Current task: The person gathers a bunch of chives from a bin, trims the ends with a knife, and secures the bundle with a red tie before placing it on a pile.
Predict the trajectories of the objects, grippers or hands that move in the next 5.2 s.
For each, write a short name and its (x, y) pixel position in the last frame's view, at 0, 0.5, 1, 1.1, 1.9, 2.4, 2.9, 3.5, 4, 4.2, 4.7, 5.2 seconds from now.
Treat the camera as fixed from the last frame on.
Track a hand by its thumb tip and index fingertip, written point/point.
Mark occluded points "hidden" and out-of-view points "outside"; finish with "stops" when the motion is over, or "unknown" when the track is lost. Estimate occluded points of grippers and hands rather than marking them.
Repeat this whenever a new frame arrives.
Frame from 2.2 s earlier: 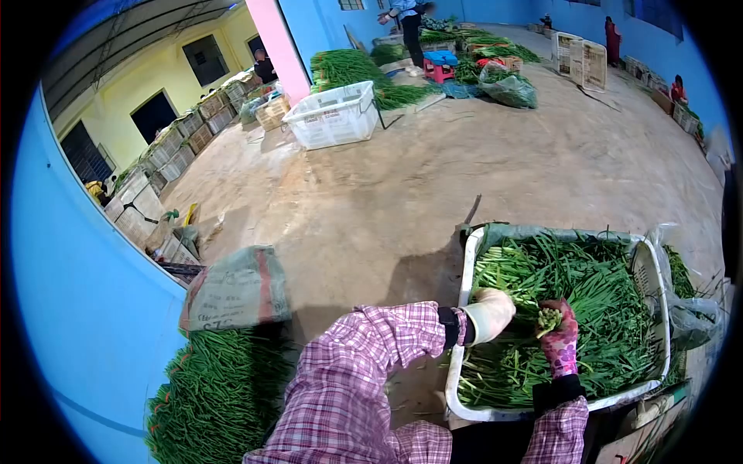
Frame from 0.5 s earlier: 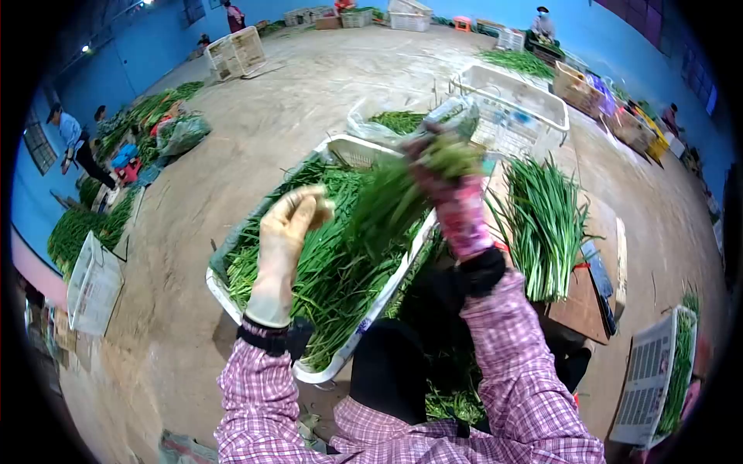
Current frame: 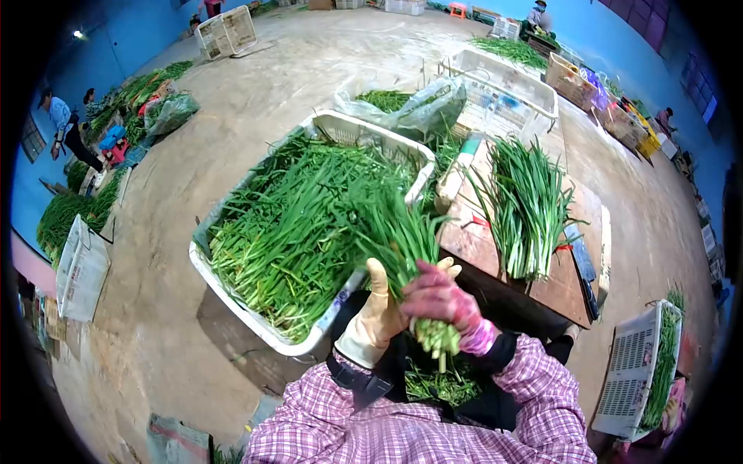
bunch of green chives: (406, 255) (459, 190) (517, 162) (530, 152) (382, 250) (401, 268) (406, 261) (432, 250) (428, 254) (427, 254) (417, 249) (361, 212)
left hand: (373, 260)/(438, 258) (483, 268)/(482, 255) (503, 225)/(505, 194) (517, 225)/(511, 188) (413, 258)/(410, 227) (414, 284)/(415, 247) (424, 266)/(427, 248) (472, 277)/(471, 271) (466, 277)/(467, 270) (466, 277)/(464, 269) (452, 267)/(457, 260) (386, 199)/(388, 194)
right hand: (421, 322)/(403, 302) (498, 292)/(507, 243) (512, 217)/(510, 199) (513, 209)/(511, 193) (493, 362)/(488, 353) (501, 346)/(503, 335) (510, 342)/(513, 332) (505, 320)/(509, 313) (502, 335)/(505, 330) (502, 336)/(504, 331) (500, 339)/(504, 332) (506, 336)/(510, 324)

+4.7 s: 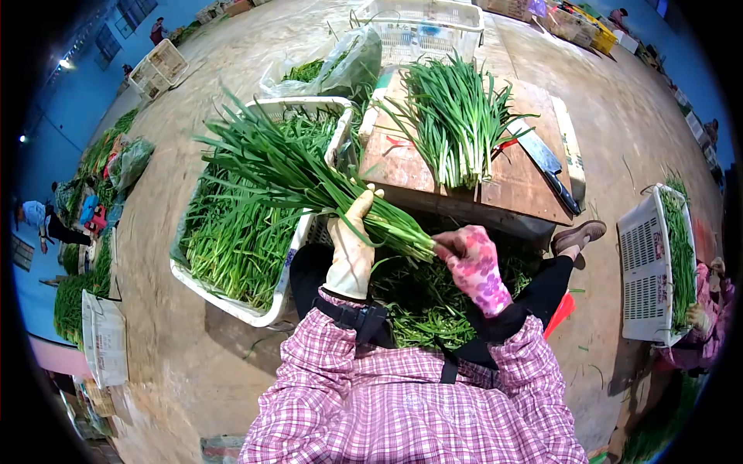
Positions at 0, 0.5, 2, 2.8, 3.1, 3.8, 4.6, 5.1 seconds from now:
bunch of green chives: (319, 186) (256, 171) (302, 176) (284, 180) (290, 181) (302, 163) (345, 196) (352, 194)
left hand: (360, 192)/(366, 185) (271, 152)/(277, 147) (328, 167)/(329, 165) (305, 164)/(308, 164) (308, 162)/(318, 163) (349, 179)/(359, 170) (385, 216)/(393, 206) (386, 222)/(398, 204)
right hand: (436, 253)/(438, 244) (460, 251)/(460, 237) (413, 244)/(406, 237) (465, 253)/(472, 253) (386, 232)/(402, 220) (385, 257)/(403, 192) (398, 257)/(407, 217) (410, 241)/(413, 234)

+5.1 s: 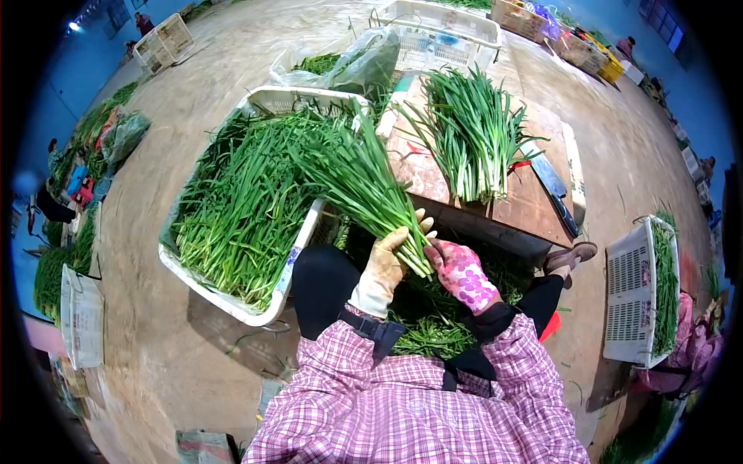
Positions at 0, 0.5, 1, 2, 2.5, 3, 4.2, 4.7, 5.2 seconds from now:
bunch of green chives: (371, 197) (364, 192) (335, 183) (324, 182) (333, 182) (343, 175) (393, 181) stops
left hand: (405, 230)/(417, 212) (404, 223)/(407, 210) (379, 222)/(382, 190) (372, 212)/(370, 189) (382, 221)/(378, 191) (399, 216)/(403, 208) (424, 243)/(429, 224) (414, 239)/(428, 214) (409, 219)/(435, 216)
right hand: (428, 251)/(429, 244) (414, 251)/(422, 243) (442, 258)/(447, 240) (441, 279)/(447, 250) (405, 237)/(407, 225) (395, 250)/(406, 229) (421, 233)/(422, 219) (433, 248)/(436, 236) (424, 227)/(428, 230)

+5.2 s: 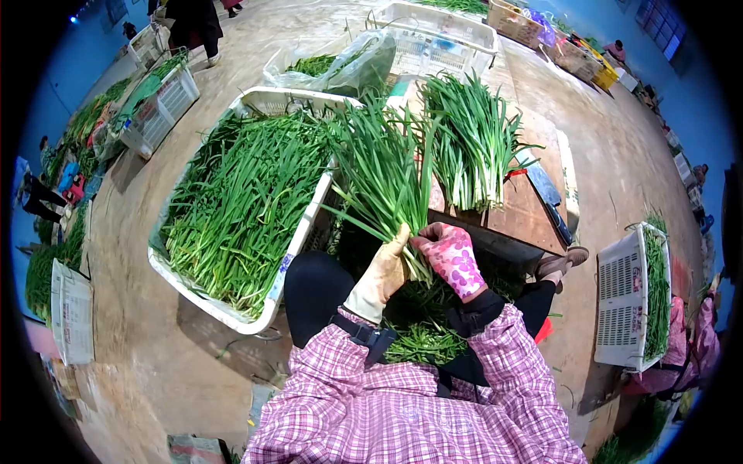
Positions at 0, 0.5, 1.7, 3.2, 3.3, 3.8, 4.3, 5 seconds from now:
bunch of green chives: (391, 188) (388, 192) (378, 178) (382, 183) (384, 182) (416, 130) (368, 105) (340, 191)
left hand: (405, 228)/(431, 224) (408, 237)/(419, 215) (418, 239)/(408, 219) (401, 229)/(422, 218) (409, 229)/(423, 220) (438, 236)/(432, 203) (398, 166)/(413, 159) (394, 225)/(403, 209)
right hand: (419, 236)/(424, 239) (465, 295)/(465, 296) (377, 184)/(381, 180) (448, 299)/(448, 297) (461, 306)/(472, 298) (437, 209)/(431, 188) (436, 150)/(428, 135) (421, 271)/(424, 248)

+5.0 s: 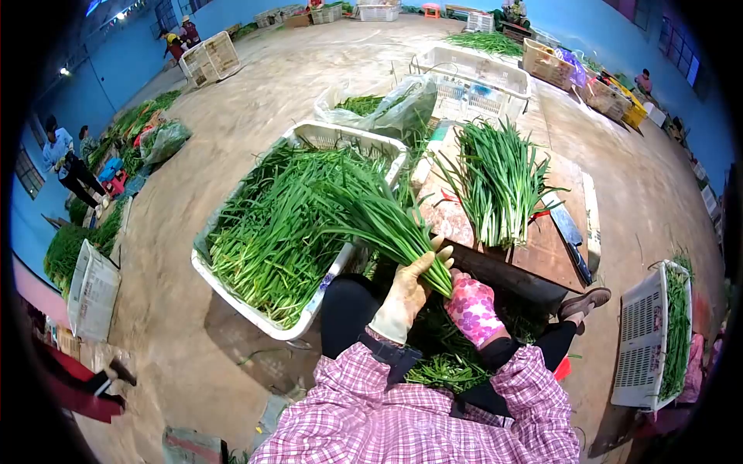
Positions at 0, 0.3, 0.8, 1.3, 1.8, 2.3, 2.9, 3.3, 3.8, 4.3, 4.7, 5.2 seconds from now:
bunch of green chives: (383, 220) (383, 223) (391, 225) (411, 219) (437, 221) (456, 220) (359, 215) (287, 214) (306, 202) (336, 211) stops
single chive stalk: hidden hidden hidden hidden hidden (534, 151) (598, 259) hidden hidden hidden hidden hidden
left hand: (427, 253)/(436, 241) (420, 246)/(424, 239) (426, 252)/(428, 234) (444, 277)/(450, 265) (460, 301)/(462, 280) (455, 306)/(461, 293) (394, 242)/(393, 215) (315, 225)/(303, 193) (341, 211)/(324, 184) (371, 220)/(362, 202) (373, 223)/(365, 210) (373, 230)/(363, 212)
right hand: (447, 297)/(452, 277) (480, 311)/(483, 306) (477, 294)/(468, 283) (452, 316)/(449, 305) (508, 226)/(510, 212) (524, 160)/(521, 159) unknown

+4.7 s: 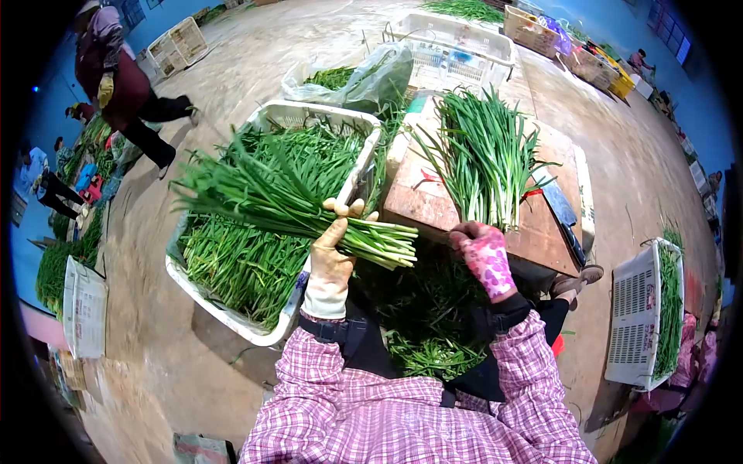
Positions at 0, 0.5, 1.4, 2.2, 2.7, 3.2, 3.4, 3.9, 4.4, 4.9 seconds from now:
bunch of green chives: (296, 211) (298, 217) (320, 218) (290, 224) (317, 226) (317, 223) (306, 215) (449, 94) (480, 152) (490, 160)
left hand: (343, 220)/(333, 204) (342, 227)/(330, 208) (358, 228)/(349, 201) (330, 227)/(314, 202) (359, 241)/(346, 210) (373, 255)/(363, 219) (345, 234)/(336, 199) (493, 125)/(498, 128) (486, 142)/(493, 127) (508, 178)/(514, 176)
right hand: (452, 234)/(453, 234) (450, 243)/(445, 241) (433, 255)/(435, 253) (475, 285)/(483, 276) (453, 242)/(441, 227) (402, 298)/(420, 241) (431, 307)/(450, 267) (471, 207)/(473, 202) (492, 182)/(486, 185) (532, 217)/(530, 216)

